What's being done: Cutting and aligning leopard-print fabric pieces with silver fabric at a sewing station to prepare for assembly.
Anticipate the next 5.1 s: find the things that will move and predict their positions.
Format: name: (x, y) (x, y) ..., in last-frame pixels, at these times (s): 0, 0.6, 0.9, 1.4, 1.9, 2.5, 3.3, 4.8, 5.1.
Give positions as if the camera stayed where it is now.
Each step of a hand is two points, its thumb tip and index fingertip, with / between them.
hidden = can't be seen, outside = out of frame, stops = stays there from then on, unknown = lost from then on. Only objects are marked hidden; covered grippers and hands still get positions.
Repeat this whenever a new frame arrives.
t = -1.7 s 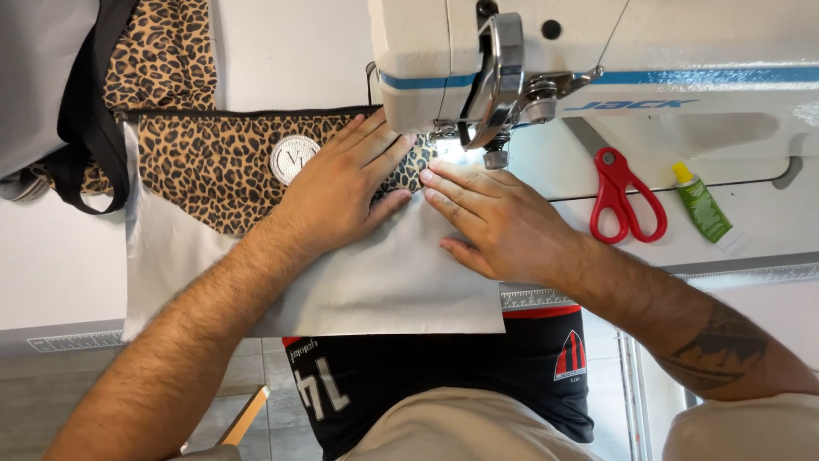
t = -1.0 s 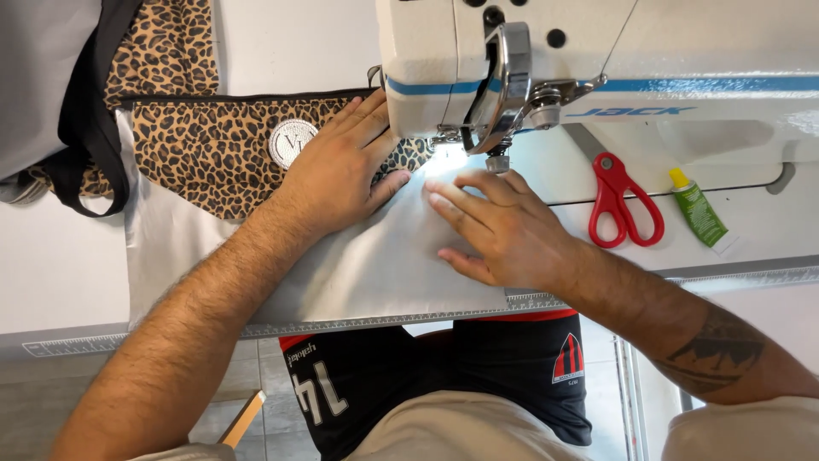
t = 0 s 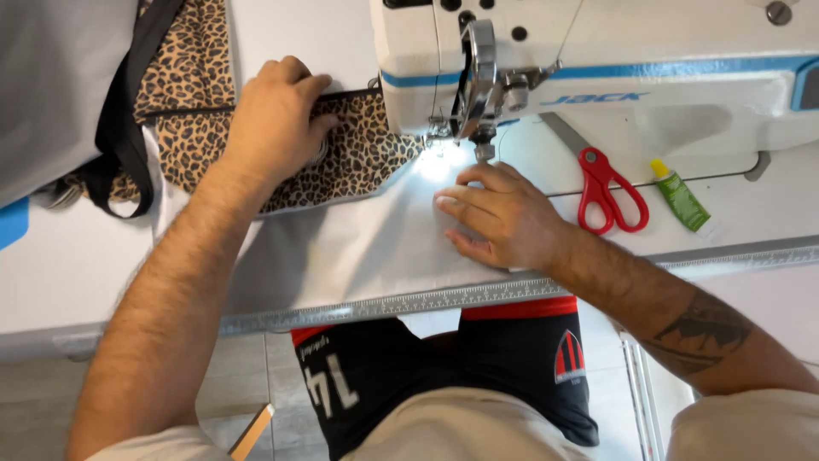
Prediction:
leopard-print and silver fabric panel: (314, 199) (415, 279) (419, 274) (417, 250) (414, 250) (407, 237) (411, 203) (398, 187) (401, 185)
left hand: (334, 118)/(326, 82) (346, 226)/(331, 210) (380, 195)/(369, 160) (431, 208)/(411, 137) (430, 209)/(412, 132) (430, 195)/(407, 120) (419, 216)/(392, 137) (393, 209)/(377, 138) (392, 213)/(380, 140)
right hand: (443, 229)/(438, 202) (529, 232)/(565, 169) (466, 226)/(460, 191) (448, 237)/(434, 208) (447, 237)/(435, 204) (447, 229)/(432, 191) (441, 226)/(433, 188) (433, 241)/(424, 178) (435, 241)/(422, 175)

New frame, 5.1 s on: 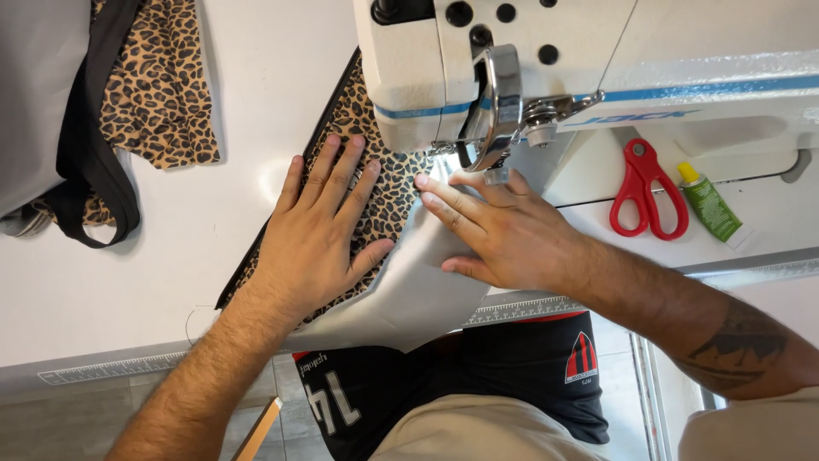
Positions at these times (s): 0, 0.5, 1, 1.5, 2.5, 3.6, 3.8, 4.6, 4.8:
leopard-print and silver fabric panel: (403, 207) (400, 205) (430, 236) (423, 221) (423, 200) (418, 178) (420, 174) (409, 163) (409, 162)
left hand: (395, 240)/(378, 159) (392, 233)/(376, 152) (450, 308)/(394, 217) (431, 268)/(388, 158) (441, 269)/(388, 156) (445, 255)/(387, 149) (436, 272)/(384, 172) (430, 232)/(375, 133) (430, 231)/(375, 132)
right hand: (442, 266)/(426, 193) (441, 263)/(422, 183) (459, 277)/(445, 229) (454, 285)/(436, 233) (457, 281)/(445, 236) (453, 273)/(438, 223) (452, 286)/(438, 244) (450, 259)/(436, 205) (444, 265)/(433, 209)

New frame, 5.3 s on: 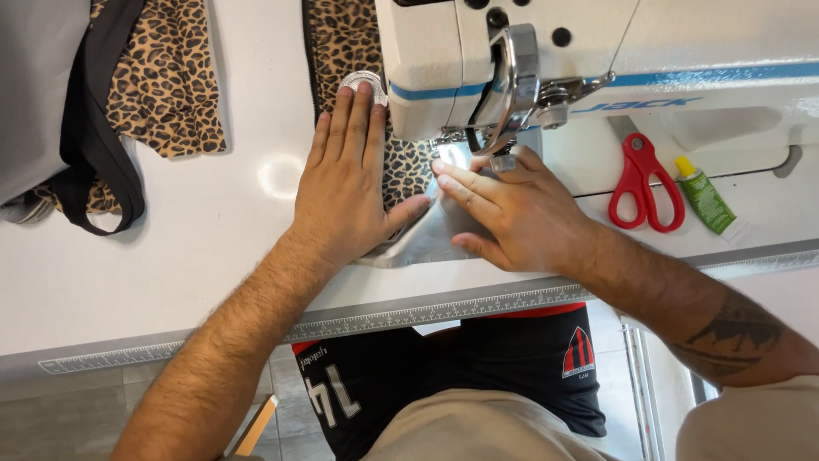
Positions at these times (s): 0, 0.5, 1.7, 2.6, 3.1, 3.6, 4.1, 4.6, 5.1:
leopard-print and silver fabric panel: (409, 151) (406, 147) (402, 148) (350, 95) (355, 82) (355, 73) (351, 64) (353, 51) (351, 40)
left hand: (431, 196)/(378, 101) (433, 188)/(376, 93) (422, 175)/(371, 82) (429, 193)/(404, 118) (445, 217)/(407, 128) (442, 209)/(410, 105) (450, 217)/(406, 88) (444, 212)/(413, 88) (442, 190)/(414, 71)
right hand: (452, 240)/(439, 172) (452, 243)/(450, 176) (460, 223)/(464, 170) (455, 237)/(438, 180) (457, 233)/(445, 183) (454, 231)/(442, 172) (453, 244)/(439, 198) (455, 245)/(447, 199) (454, 241)/(445, 187)

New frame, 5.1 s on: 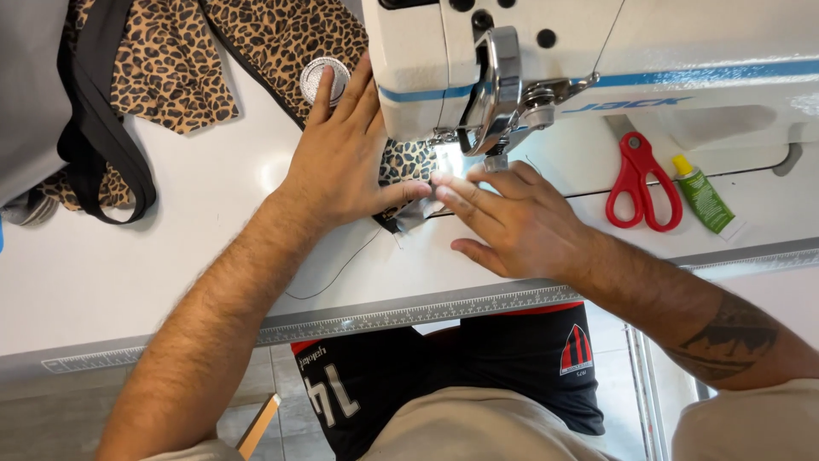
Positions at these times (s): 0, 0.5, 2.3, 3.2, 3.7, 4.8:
leopard-print and silver fabric panel: (343, 44) (343, 34) hidden (271, 151) (267, 138) (247, 104)
right hand: (449, 241)/(439, 188) (447, 241)/(436, 186) (469, 227)/(461, 202) (465, 245)/(448, 224) (459, 247)/(445, 216) (452, 241)/(440, 189)

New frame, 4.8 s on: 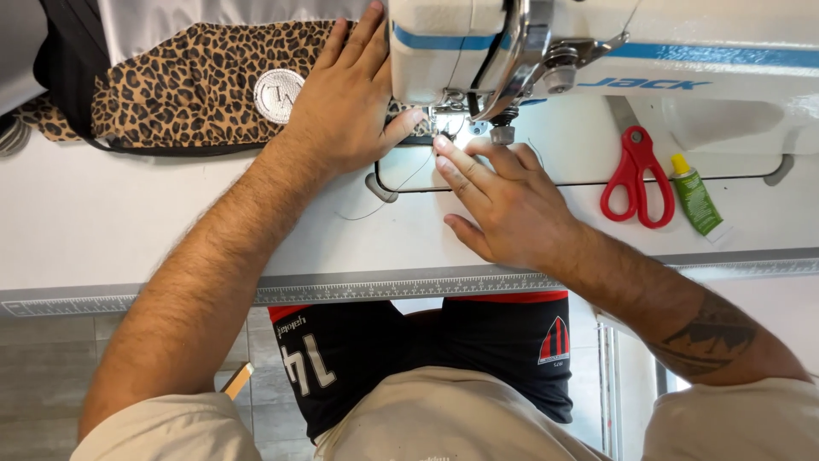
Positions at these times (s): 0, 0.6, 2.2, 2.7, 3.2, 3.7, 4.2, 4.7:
leopard-print and silver fabric panel: (243, 45) (243, 30) (223, 91) (201, 219) (141, 259) (168, 261) (212, 238) (203, 245)
red-handled scissors: (636, 151) (636, 151) (636, 151) (636, 151) (636, 151) (621, 155) (501, 238) (442, 192)
left hand: (422, 113)/(412, 23) (418, 101)/(411, 12) (426, 135)/(404, 71) (364, 208)/(321, 152) (310, 247)/(263, 187) (315, 204)/(319, 203) (359, 154)/(348, 156) (356, 151)/(347, 148)
right hand: (445, 215)/(437, 160) (476, 193)/(492, 142) unknown

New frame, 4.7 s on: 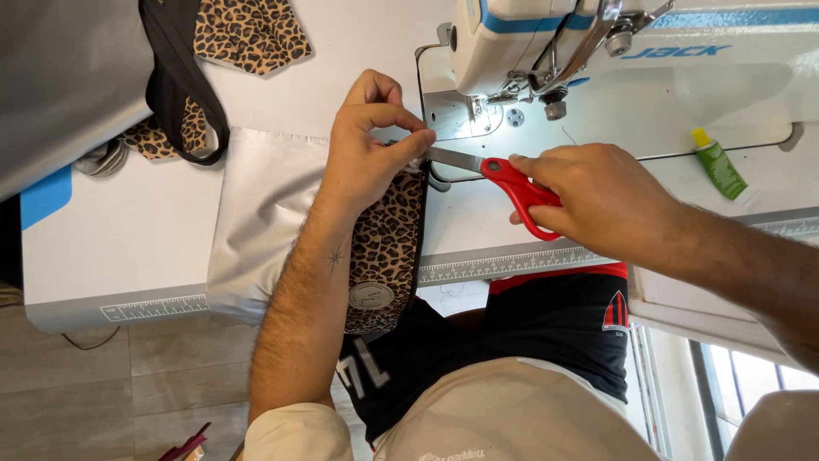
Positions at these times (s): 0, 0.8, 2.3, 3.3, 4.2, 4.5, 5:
leopard-print and silver fabric panel: (307, 224) (352, 237) (365, 225) (364, 232) (367, 231) (366, 232) (301, 229)
red-handled scissors: (499, 173) (531, 193) (493, 276) (473, 244) (478, 245) (471, 225) (559, 313)
left hand: (436, 133)/(429, 131) (407, 140)/(428, 103) (424, 154)/(419, 150) (431, 160)/(428, 154) (436, 160)/(434, 157) (442, 161)/(437, 155) (492, 241)/(488, 209)
right hand: (524, 213)/(515, 161) (549, 242)/(537, 194) (518, 295)/(522, 341) (486, 266)/(484, 290) (496, 259)/(486, 291) (483, 243)/(466, 250) (539, 357)/(532, 325)

